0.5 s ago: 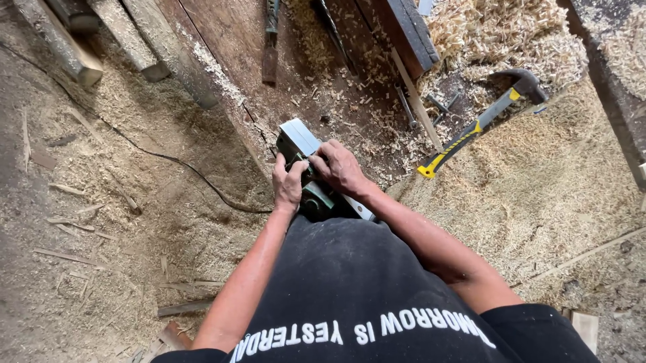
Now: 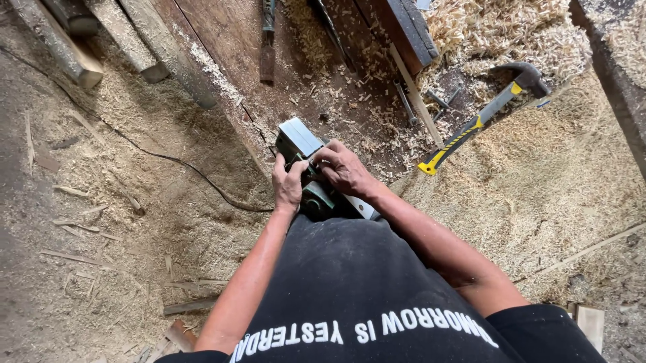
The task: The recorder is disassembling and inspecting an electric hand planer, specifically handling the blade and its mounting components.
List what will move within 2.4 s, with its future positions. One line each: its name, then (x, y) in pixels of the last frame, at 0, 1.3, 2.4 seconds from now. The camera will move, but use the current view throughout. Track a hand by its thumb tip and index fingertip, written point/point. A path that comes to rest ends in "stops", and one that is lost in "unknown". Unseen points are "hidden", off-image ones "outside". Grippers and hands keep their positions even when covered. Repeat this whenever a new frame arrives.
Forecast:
green electric hand planer: (321, 177) (334, 170) (331, 173)
left hand: (303, 162)/(299, 149) (316, 173)/(306, 160) (313, 176)/(311, 165)
right hand: (322, 166)/(317, 161) (368, 187)/(373, 162) (360, 200)/(367, 173)

